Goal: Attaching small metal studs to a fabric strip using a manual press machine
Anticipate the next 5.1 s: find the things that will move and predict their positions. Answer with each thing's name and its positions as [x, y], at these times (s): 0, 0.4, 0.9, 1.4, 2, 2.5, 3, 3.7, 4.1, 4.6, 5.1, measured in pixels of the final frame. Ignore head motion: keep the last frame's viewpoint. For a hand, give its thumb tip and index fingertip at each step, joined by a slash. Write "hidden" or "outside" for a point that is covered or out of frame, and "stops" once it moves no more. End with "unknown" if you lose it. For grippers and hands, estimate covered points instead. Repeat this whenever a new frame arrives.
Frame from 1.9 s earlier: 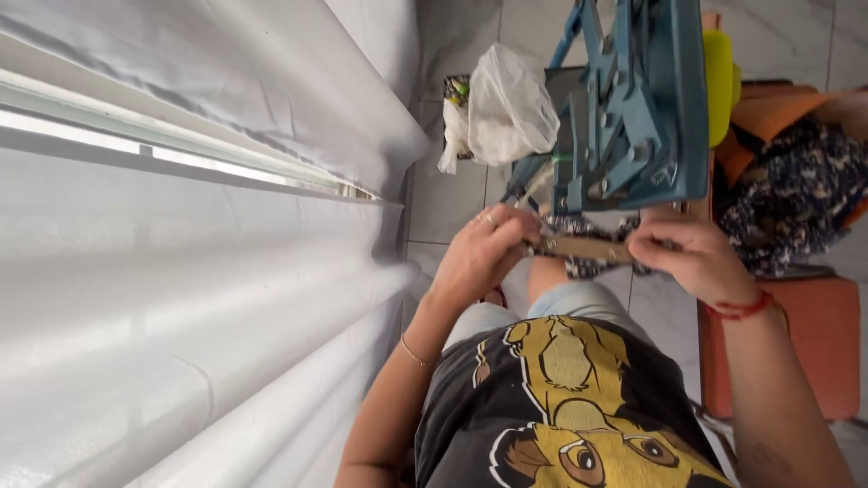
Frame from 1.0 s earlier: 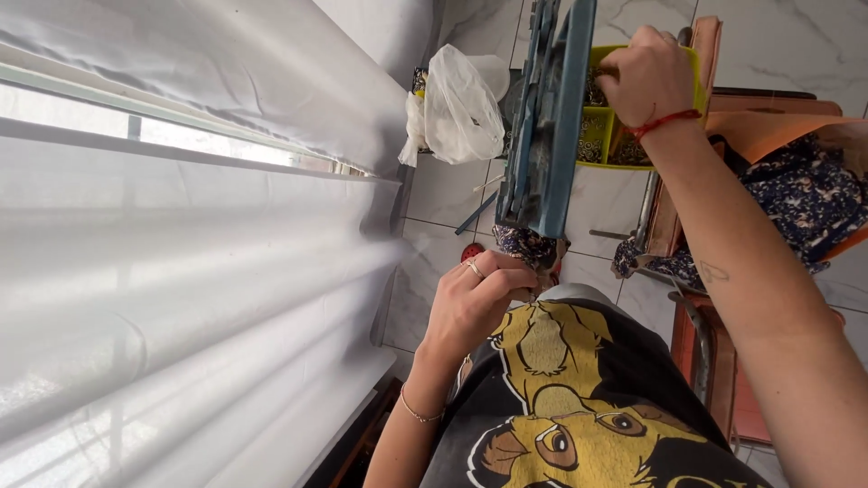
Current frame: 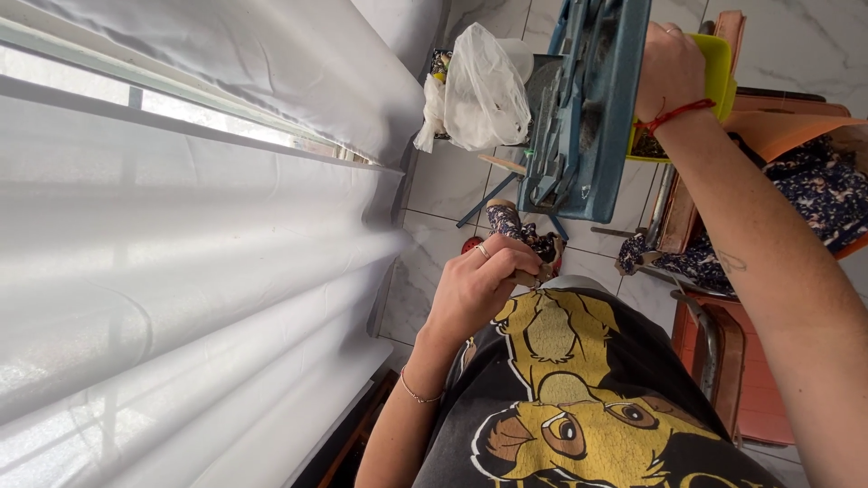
navy patterned garment with tan trim: [526, 241] [531, 239] [524, 243] [520, 235] [530, 235] [532, 232] [517, 235] [503, 242] [499, 245] [480, 247] [467, 273]
left hand: [518, 257]/[531, 270] [505, 259]/[525, 270] [506, 261]/[526, 269] [510, 257]/[527, 265] [511, 253]/[525, 260] [510, 253]/[527, 256] [507, 255]/[516, 259] [490, 272]/[492, 274] [492, 266]/[491, 274] [482, 277]/[477, 276] [452, 286]/[437, 293]
right hand: [617, 46]/[635, 58] [624, 43]/[641, 58] [621, 51]/[635, 72] [561, 229]/[583, 235] [640, 123]/[644, 121] [638, 133]/[647, 135] [565, 179]/[569, 173] [538, 193]/[547, 188] [538, 192]/[544, 191] [503, 281]/[500, 275] [481, 278]/[473, 265]

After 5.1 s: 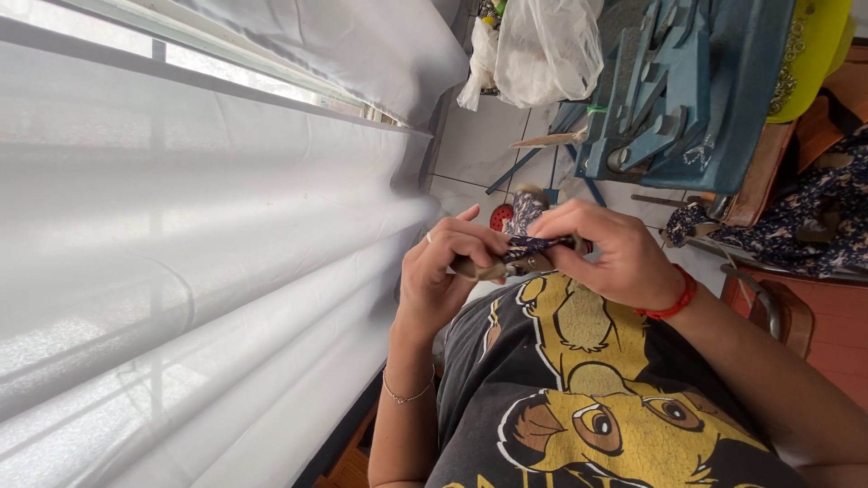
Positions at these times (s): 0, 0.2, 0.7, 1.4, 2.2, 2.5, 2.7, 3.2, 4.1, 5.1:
navy patterned garment with tan trim: [523, 244] [525, 249] [535, 259] [546, 227] [588, 191] [584, 181] [581, 179] [580, 212] [618, 238] [633, 211]
left hand: [508, 259]/[491, 266] [503, 266]/[481, 266] [506, 272]/[485, 266] [531, 253]/[537, 238] [581, 165]/[577, 163] [583, 163]/[581, 161] [585, 168]/[580, 165] [579, 189]/[573, 185] [627, 247]/[614, 233] [643, 229]/[643, 219]
right hand: [537, 249]/[528, 235] [538, 255]/[528, 241] [538, 261]/[537, 252] [557, 238]/[547, 239] [593, 151]/[603, 141] [589, 142]/[600, 145] [596, 134]/[610, 156] [620, 133]/[631, 128] [644, 225]/[620, 217] [659, 225]/[652, 223]

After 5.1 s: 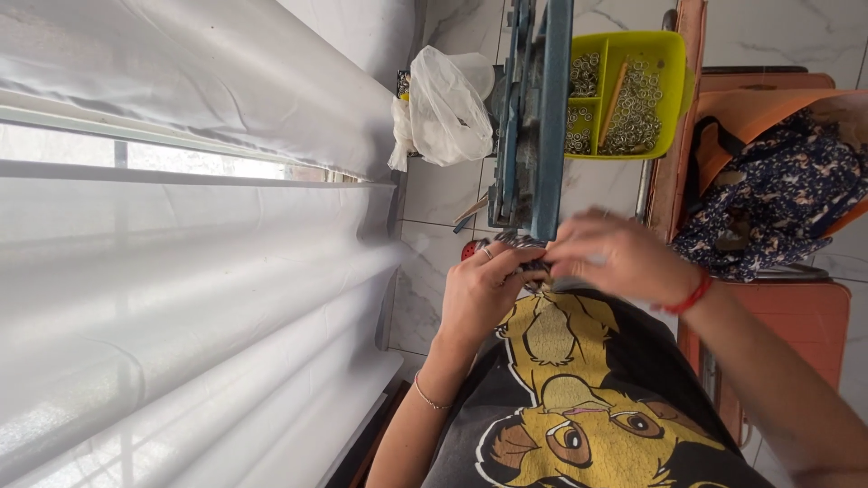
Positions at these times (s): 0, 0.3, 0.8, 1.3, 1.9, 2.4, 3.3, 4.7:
navy patterned garment with tan trim: [529, 255] [504, 253] [492, 248] [487, 255] [487, 248] [495, 252] [484, 247] [460, 258]
left hand: [538, 269]/[535, 261] [525, 283]/[524, 273] [496, 280]/[496, 270] [498, 278]/[495, 267] [497, 280]/[495, 264] [500, 278]/[499, 268] [490, 277]/[488, 264] [470, 283]/[473, 269]
right hand: [553, 264]/[548, 262] [582, 53]/[585, 63] [589, 48]/[601, 75] [585, 57]/[600, 89] [536, 206]/[524, 187] [615, 120]/[624, 113] [619, 121]/[625, 127] [531, 174]/[533, 173]

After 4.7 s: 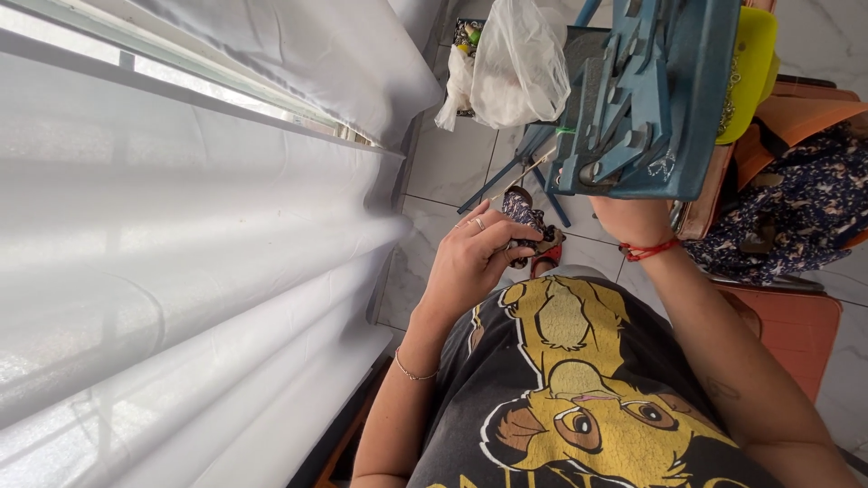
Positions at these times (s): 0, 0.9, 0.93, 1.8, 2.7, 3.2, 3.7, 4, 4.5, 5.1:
navy patterned garment with tan trim: [525, 222] [523, 226] [524, 226] [492, 243] [586, 261] [593, 263] [595, 268] [582, 259] [571, 230] [552, 198]
left hand: [534, 250]/[537, 236] [518, 259]/[523, 247] [509, 256]/[515, 244] [378, 231]/[396, 250] [596, 275]/[602, 266] [610, 279]/[578, 283] [602, 277]/[602, 266] [584, 253]/[578, 252] [564, 223]/[560, 228] [556, 184]/[551, 184]
right hand: [594, 146]/[597, 144] [555, 254]/[555, 243] [556, 257]/[555, 242] [588, 265]/[590, 247] [627, 264]/[631, 266] [655, 260]/[662, 275] [659, 248]/[665, 256] [674, 222]/[656, 224] [592, 221]/[586, 231] [574, 173]/[578, 151]

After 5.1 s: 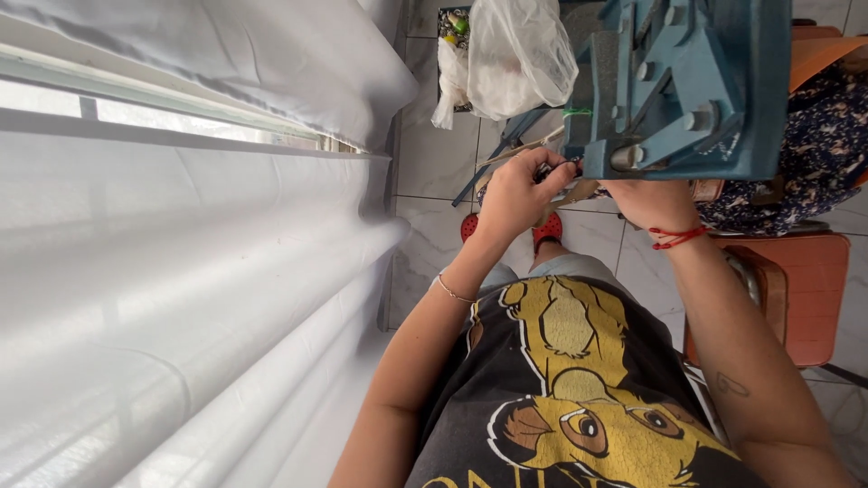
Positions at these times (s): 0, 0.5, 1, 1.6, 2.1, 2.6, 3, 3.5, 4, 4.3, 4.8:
navy patterned garment with tan trim: [570, 186] [561, 186] [567, 190] [592, 219] [663, 221] [663, 215] [642, 209] [666, 207] [561, 215] [548, 228] [547, 232]
left hand: [572, 171]/[564, 171] [564, 164]/[555, 182] [561, 166]/[556, 182] [593, 213]/[598, 212] [665, 216]/[669, 206] [685, 216]/[687, 205] [698, 231]/[703, 222] [669, 215]/[663, 199] [614, 205]/[608, 213] [578, 207]/[574, 212] [567, 198]/[559, 197]
right hand: [591, 157]/[592, 132] [589, 165]/[603, 107] [602, 169]/[590, 144] [631, 224]/[620, 218] [672, 210]/[674, 210] [697, 200]/[677, 194] [709, 205]/[691, 211] [707, 180]/[689, 190] outside outside [634, 139]/[611, 139]

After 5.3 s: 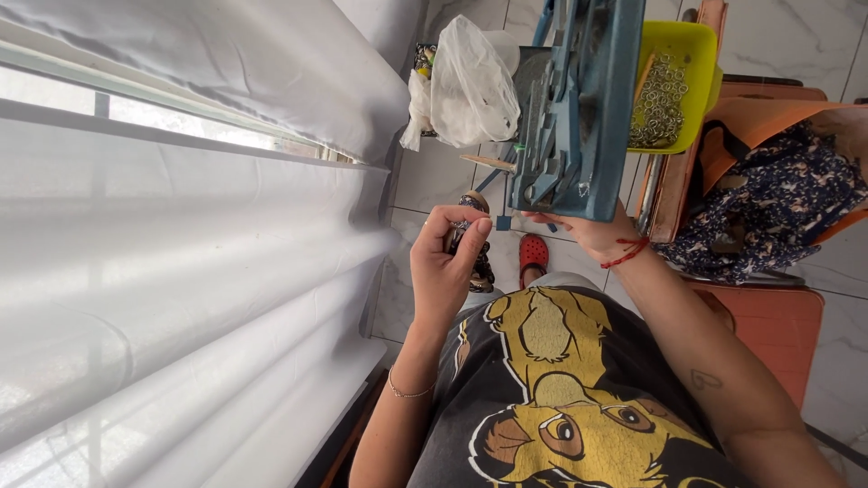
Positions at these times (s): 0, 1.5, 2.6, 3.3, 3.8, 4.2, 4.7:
navy patterned garment with tan trim: [471, 244] [476, 244] [510, 276] [537, 303] [538, 302] [534, 310] [540, 314]
left hand: [487, 224]/[483, 223] [435, 201]/[441, 203] [410, 260]/[408, 262] [532, 343]/[514, 336] [521, 327]/[509, 322] [518, 319]/[488, 334] [499, 331]/[493, 312]
right hand: [538, 206]/[530, 209] [544, 170]/[550, 174] [644, 294]/[620, 303] [631, 342]/[586, 343] [618, 344]/[598, 335] [628, 350]/[613, 344] [624, 346]/[624, 346]

